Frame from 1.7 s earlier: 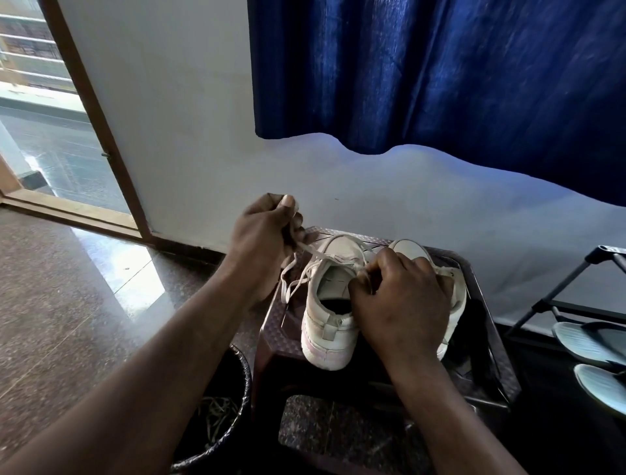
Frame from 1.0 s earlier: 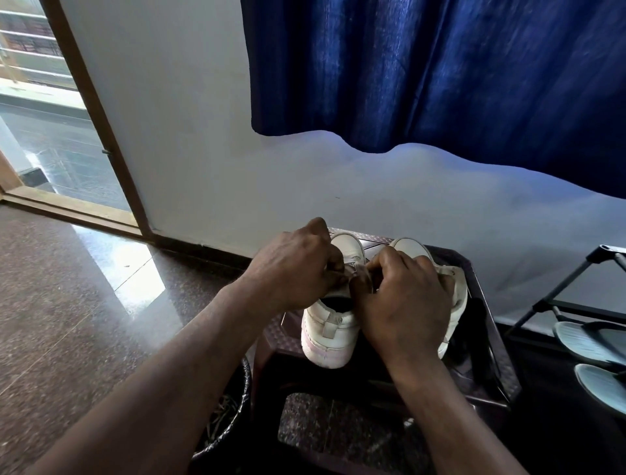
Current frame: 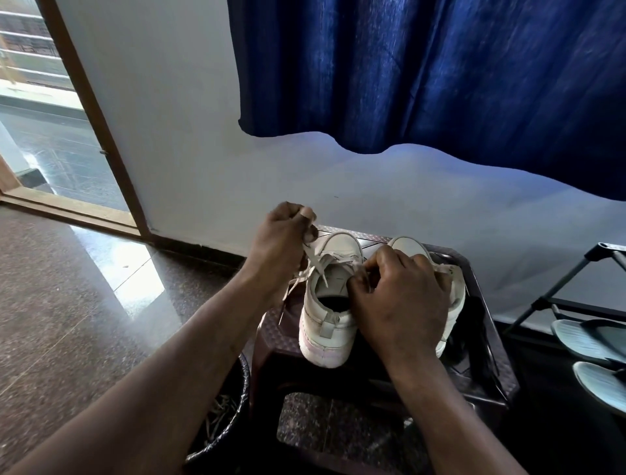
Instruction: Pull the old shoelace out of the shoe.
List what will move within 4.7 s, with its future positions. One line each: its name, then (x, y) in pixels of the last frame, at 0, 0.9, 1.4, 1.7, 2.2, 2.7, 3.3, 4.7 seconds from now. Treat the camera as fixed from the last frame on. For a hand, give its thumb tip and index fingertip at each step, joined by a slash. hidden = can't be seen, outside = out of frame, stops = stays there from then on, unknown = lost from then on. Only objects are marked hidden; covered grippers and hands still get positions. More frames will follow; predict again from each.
white shoelace: (315, 259) (338, 260) (323, 267) (332, 249) (331, 248) (324, 264) (343, 261) (357, 254)
white sneaker: (331, 302) (316, 306) (307, 307) (309, 304) (309, 305) (307, 307) (310, 305) (310, 313)
left hand: (308, 210)/(313, 219) (321, 257)/(309, 259) (298, 248)/(284, 265) (291, 248)/(280, 266) (295, 249)/(282, 267) (300, 249)/(290, 264) (301, 247)/(288, 264) (326, 271)/(339, 266)
right hand: (361, 273)/(370, 274) (332, 272)/(332, 245) (315, 269)/(321, 266) (364, 237)/(364, 240) (337, 244)/(330, 245) (321, 262)/(328, 263) (393, 215)/(382, 229) (365, 227)/(372, 212)

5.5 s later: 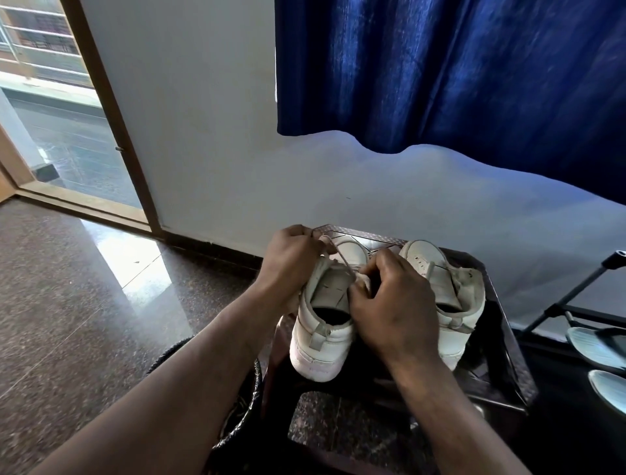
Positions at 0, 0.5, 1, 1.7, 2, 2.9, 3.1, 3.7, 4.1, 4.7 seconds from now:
white shoelace: (339, 255) (351, 254) (347, 245) (329, 254) (351, 272) (345, 252) (335, 260) (340, 263) (321, 265) (334, 264)
left hand: (326, 247)/(333, 246) (341, 243)/(344, 241) (339, 219)/(336, 231) (310, 189)/(315, 208) (346, 266)/(346, 261) (333, 228)/(334, 236) (326, 218)/(320, 224) (331, 227)/(334, 233) (297, 254)/(305, 261) (321, 261)/(318, 260)
right hand: (361, 280)/(368, 278) (360, 280)/(369, 275) (364, 278)/(368, 273) (362, 277)/(367, 273) (358, 276)/(366, 271) (362, 276)/(368, 270) (362, 277)/(367, 273) (361, 274)/(368, 271) (360, 278)/(363, 273) (341, 274)/(331, 259)

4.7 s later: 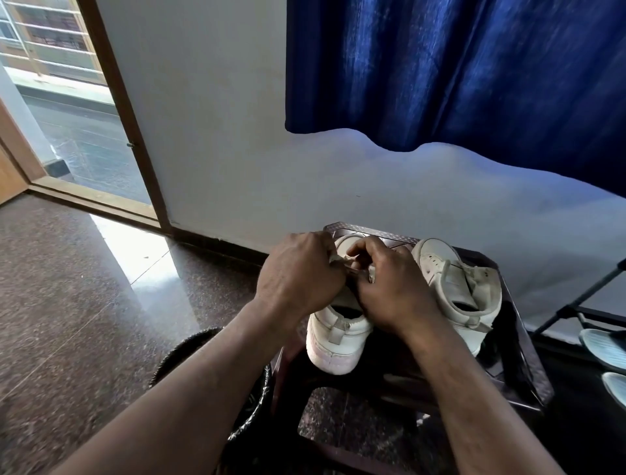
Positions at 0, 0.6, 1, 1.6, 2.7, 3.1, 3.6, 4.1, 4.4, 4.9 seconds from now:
white shoelace: (349, 261) (372, 249) (359, 255) (354, 260) (365, 256) (379, 259) (365, 249) (390, 258) (387, 257) (360, 256)
left hand: (336, 259)/(333, 257) (340, 250)/(333, 250) (339, 248)/(333, 251) (339, 249)/(331, 252) (339, 251)/(333, 251) (341, 251)/(338, 246) (340, 252)/(338, 247) (349, 260)/(370, 252) (358, 260)/(358, 264) (342, 251)/(354, 242)
right hand: (355, 271)/(346, 257) (402, 229)/(397, 237) (365, 247)/(363, 252) (354, 259)/(362, 272) (374, 250)/(369, 255) (417, 222)/(413, 235) (390, 239)/(378, 245) (413, 227)/(420, 231) (370, 255)/(393, 235) (374, 269)/(381, 267)

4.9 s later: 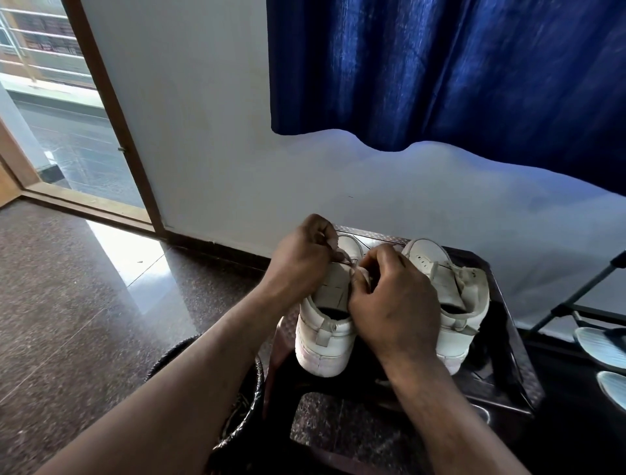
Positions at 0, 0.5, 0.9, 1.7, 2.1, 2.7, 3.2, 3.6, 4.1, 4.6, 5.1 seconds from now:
white shoelace: (346, 258) (350, 249) (351, 252) (323, 255) (348, 263) (331, 250) (347, 264) (343, 253) (333, 255) (342, 254) (320, 261)
left hand: (327, 253)/(339, 244) (326, 235)/(337, 234) (334, 236)/(347, 238) (306, 180)/(311, 204) (323, 253)/(334, 251) (314, 215)/(322, 216) (345, 250)/(337, 256) (348, 236)/(332, 241) (330, 225)/(328, 237) (335, 246)/(337, 250) (294, 246)/(305, 251)

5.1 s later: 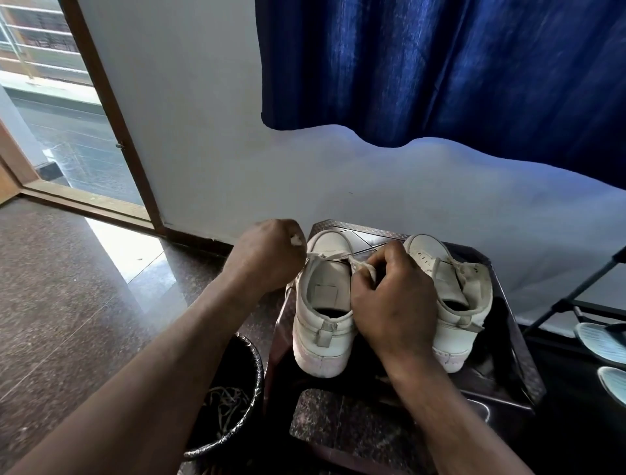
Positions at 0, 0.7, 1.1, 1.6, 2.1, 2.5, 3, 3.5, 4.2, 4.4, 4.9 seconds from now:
white shoelace: (319, 257) (331, 261) (341, 238) (338, 261) (354, 256) (352, 240) (345, 262) (369, 249) (391, 251) (377, 263) (371, 261)
white sneaker: (326, 305) (327, 310) (333, 305) (329, 306) (335, 305) (335, 305) (330, 307) (333, 305) (340, 304) (334, 308) (330, 311)
left hand: (292, 242)/(303, 247) (319, 254)/(310, 260) (311, 252)/(310, 256) (313, 251)/(316, 247) (317, 255)/(322, 252) (316, 256)/(320, 252) (320, 257)/(318, 255) (316, 259)/(320, 255) (322, 257)/(323, 256) (316, 257)/(334, 244) (332, 253)/(335, 254)
right hand: (367, 267)/(374, 268) (337, 264)/(330, 247) (367, 223)/(364, 231) (340, 263)/(347, 264) (366, 227)/(376, 218) (386, 224)/(375, 233) (336, 257)/(340, 252) (409, 216)/(404, 221) (422, 211)/(412, 228) (402, 230)/(392, 242) (358, 250)/(360, 254)

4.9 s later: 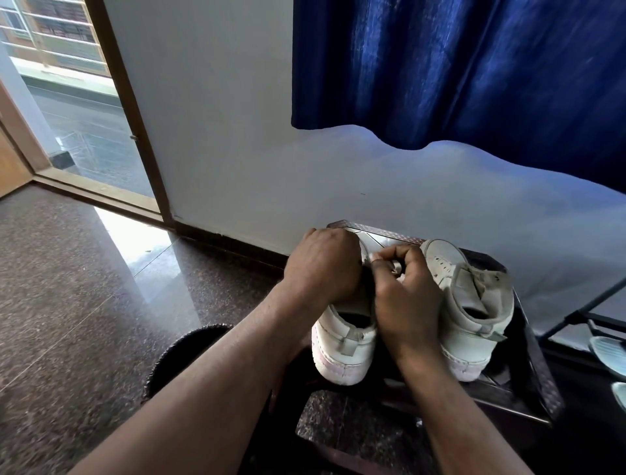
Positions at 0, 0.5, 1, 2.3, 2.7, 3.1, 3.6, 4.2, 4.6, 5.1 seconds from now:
white shoelace: (391, 265) (369, 257) (371, 264) (370, 250) (367, 258) (366, 243) (372, 244) (371, 252) (338, 246) (366, 240)
left hand: (351, 255)/(353, 257) (369, 247)/(364, 237) (360, 258)/(359, 256) (350, 236)/(367, 236) (363, 253)/(358, 223) (356, 194)/(356, 204) (353, 228)/(361, 233) (355, 239)/(366, 245) (337, 198)/(350, 194) (379, 167)/(393, 160)
right hand: (378, 254)/(381, 258) (380, 272)/(384, 265) (382, 272)/(388, 261) (388, 275)/(390, 264) (387, 277)/(393, 262) (387, 280)/(393, 264) (389, 274)/(395, 262) (385, 270)/(394, 262) (387, 275)/(386, 258) (348, 255)/(350, 254)

